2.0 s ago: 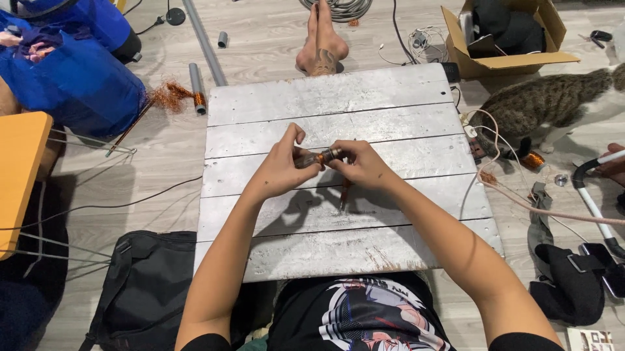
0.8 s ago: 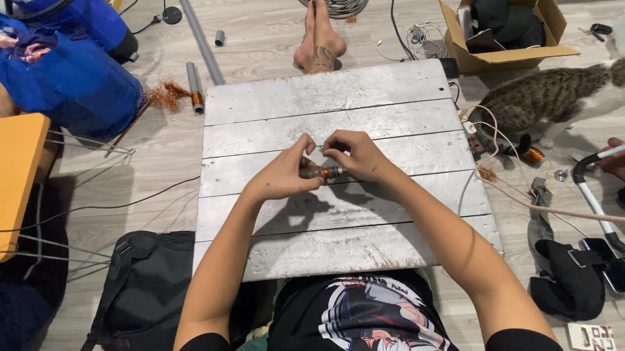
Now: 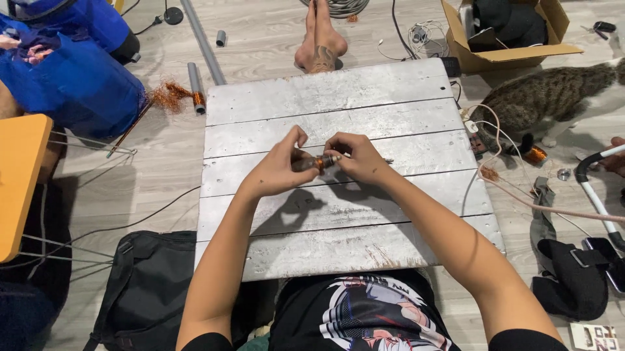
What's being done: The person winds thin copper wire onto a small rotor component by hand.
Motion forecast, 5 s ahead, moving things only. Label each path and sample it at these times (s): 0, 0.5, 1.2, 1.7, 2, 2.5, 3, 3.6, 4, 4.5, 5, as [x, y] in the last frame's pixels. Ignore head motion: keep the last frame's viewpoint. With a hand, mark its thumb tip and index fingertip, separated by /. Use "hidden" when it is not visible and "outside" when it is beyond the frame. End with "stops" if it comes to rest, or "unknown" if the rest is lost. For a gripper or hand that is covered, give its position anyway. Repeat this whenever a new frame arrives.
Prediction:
grey cylindrical rotor with copper winding: [316, 163] [309, 151] [321, 172] [309, 150] [312, 153] [311, 152] [325, 173] [302, 148] [320, 172] [307, 153] [322, 182]
thin rod wrapped with copper wire: [383, 162] [370, 135] [354, 125] [340, 125] [340, 124] [337, 125] [330, 126] [313, 141] [311, 145] [324, 164] [330, 168]
left hand: [316, 173]/[303, 149] [317, 158]/[300, 141] [324, 180]/[313, 157] [317, 162]/[302, 140] [315, 168]/[313, 159] [311, 163]/[306, 156] [310, 180]/[315, 171] [299, 157]/[295, 154] [310, 185]/[312, 179] [305, 165]/[302, 157] [311, 192]/[316, 185]
right hand: [328, 154]/[329, 153] [324, 160]/[327, 158] [327, 154]/[330, 152] [329, 160]/[330, 159] [329, 160]/[331, 160] [328, 160]/[328, 159] [330, 148]/[331, 147] [324, 166]/[320, 165] [325, 153]/[324, 153] [321, 165]/[322, 164] [325, 156]/[328, 156]

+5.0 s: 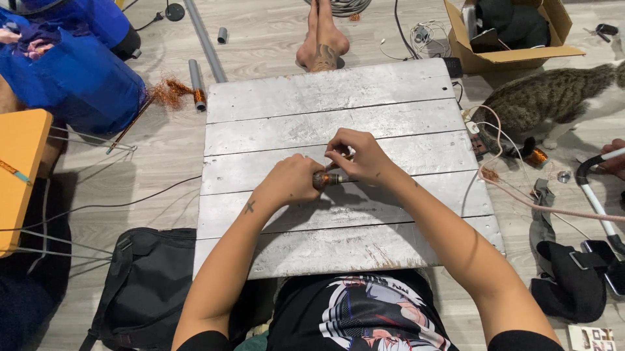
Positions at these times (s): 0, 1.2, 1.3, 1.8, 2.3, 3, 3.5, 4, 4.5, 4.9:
grey cylindrical rotor with copper winding: [324, 179] [314, 159] [311, 153] [328, 185] [308, 155] [316, 165] [316, 170] [328, 180] [317, 160] [322, 150]
thin rod wrapped with copper wire: [332, 166] [346, 202] [353, 205] [362, 198] [381, 203] hidden hidden hidden [416, 173] [418, 174]
left hand: [312, 190]/[318, 183] [312, 172]/[310, 167] [308, 167]/[307, 165] [320, 196]/[320, 195] [310, 167]/[307, 172] [325, 178]/[311, 184] [331, 187]/[312, 189] [336, 198]/[318, 199] [329, 172]/[325, 167] [319, 151]/[331, 154]
right hand: [327, 154]/[331, 154] [324, 169]/[325, 165] [324, 169]/[326, 168] [333, 156]/[333, 156] [326, 167]/[327, 167] [326, 169]/[330, 167] [334, 164]/[330, 162] [339, 161]/[339, 158] [335, 160]/[336, 156] [341, 154]/[343, 153]

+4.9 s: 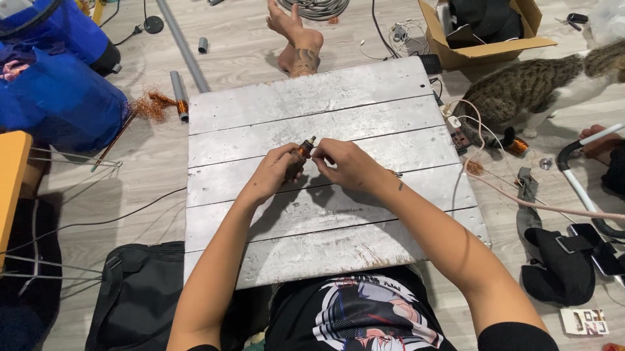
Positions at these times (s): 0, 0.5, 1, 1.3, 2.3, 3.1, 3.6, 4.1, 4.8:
grey cylindrical rotor with copper winding: [300, 156] [295, 159] [294, 171] [315, 180] [293, 168] [294, 162] [293, 161] [297, 160] [296, 153]
thin rod wrapped with copper wire: [394, 174] [391, 173] [376, 157] [373, 147] [361, 146] [358, 136] [344, 144] [339, 147] [332, 143]
left hand: [296, 157]/[309, 159] [293, 151]/[307, 158] [295, 163]/[303, 176] [309, 182]/[300, 198] [292, 155]/[300, 167] [318, 164]/[309, 165] [307, 150]/[302, 160] [290, 141]/[313, 151] [300, 148]/[304, 150]

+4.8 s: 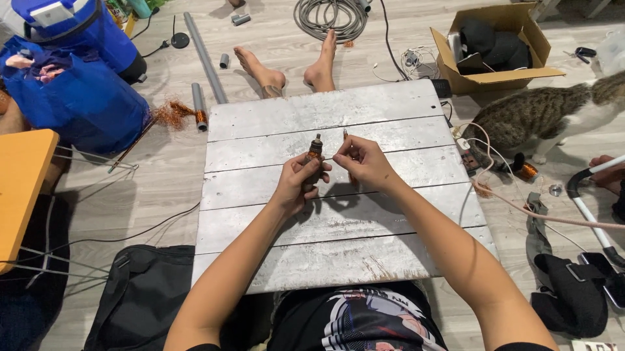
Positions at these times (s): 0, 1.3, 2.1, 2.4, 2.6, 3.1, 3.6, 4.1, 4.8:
grey cylindrical rotor with copper winding: [313, 161] [320, 164] [327, 189] [317, 169] [312, 164] [329, 191] [317, 173] [313, 171] [313, 165]
thin rod wrapped with copper wire: [350, 153] [344, 160] [325, 155] [340, 169] [343, 168] [332, 177] [345, 176] [354, 187] [366, 203]
left hand: [318, 157]/[321, 158] [314, 153]/[326, 160] [329, 201]/[319, 199] [328, 178]/[319, 178] [329, 174]/[324, 175] [338, 209]/[324, 209] [332, 186]/[321, 191] [334, 183]/[321, 189] [324, 173]/[317, 177]
right hand: [335, 161]/[337, 161] [336, 159]/[337, 159] [332, 168]/[332, 168] [332, 174]/[333, 172] [335, 170]/[336, 168] [336, 171]/[336, 171] [333, 177]/[334, 174] [332, 168]/[333, 169] [330, 168]/[333, 166]

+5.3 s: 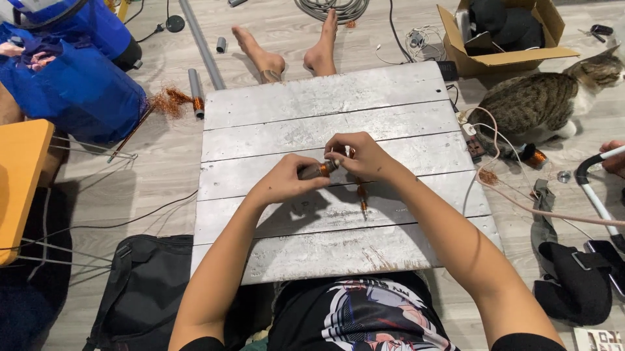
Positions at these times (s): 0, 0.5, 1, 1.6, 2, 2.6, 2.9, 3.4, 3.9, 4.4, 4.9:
grey cylindrical rotor with copper winding: [317, 171] [312, 158] [312, 157] [322, 173] [306, 153] [309, 155] [308, 159] [312, 169] [311, 174] [307, 154] [318, 181]
thin rod wrapped with copper wire: [361, 193] [379, 193] [381, 193] [385, 171] [388, 156] [362, 127] [364, 128] [337, 129] [330, 131] [311, 140] [309, 149]
left hand: [327, 179]/[322, 181] [322, 170]/[316, 166] [323, 167]/[319, 166] [329, 185]/[321, 185] [319, 165]/[311, 171] [318, 166]/[312, 167] [318, 173]/[311, 172] [323, 182]/[315, 179] [317, 186]/[314, 184] [313, 166]/[307, 166] [318, 194]/[315, 194]

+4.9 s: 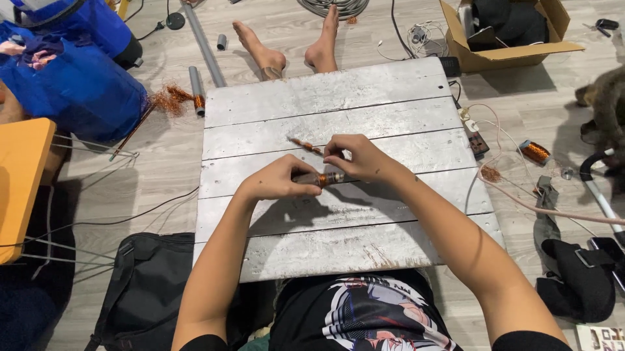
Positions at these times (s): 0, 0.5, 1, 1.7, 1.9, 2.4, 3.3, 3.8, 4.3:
grey cylindrical rotor with copper winding: [317, 179] [305, 150] [316, 182] [304, 153] [308, 166] [307, 156] [308, 161] [312, 174] [305, 154]
thin rod wrapped with copper wire: [309, 147] [322, 165] [330, 177] [340, 193] [341, 193] [374, 195] [388, 165] [392, 165] [369, 138]
left hand: [318, 192]/[315, 192] [315, 164]/[307, 161] [318, 194]/[317, 189] [311, 165]/[308, 166] [315, 176]/[314, 174] [316, 167]/[310, 166] [318, 173]/[312, 171] [317, 187]/[315, 185] [311, 166]/[307, 168]

